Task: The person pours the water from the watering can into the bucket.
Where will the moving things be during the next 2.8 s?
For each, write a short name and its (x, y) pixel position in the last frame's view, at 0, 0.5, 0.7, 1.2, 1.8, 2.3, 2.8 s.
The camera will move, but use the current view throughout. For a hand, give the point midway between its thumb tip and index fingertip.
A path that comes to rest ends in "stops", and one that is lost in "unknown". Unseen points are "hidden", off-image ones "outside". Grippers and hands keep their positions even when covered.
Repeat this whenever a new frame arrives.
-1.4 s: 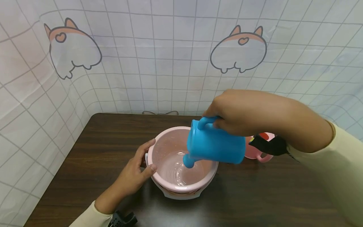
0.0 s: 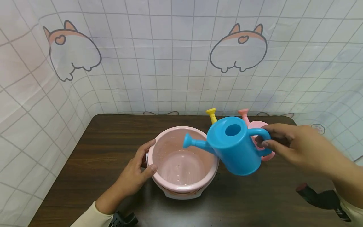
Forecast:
blue watering can: (235, 146) (259, 137) (272, 132) (298, 124) (302, 128) (294, 136) (292, 139)
right hand: (259, 138) (282, 145) (295, 143) (311, 138) (311, 142) (302, 147) (296, 150)

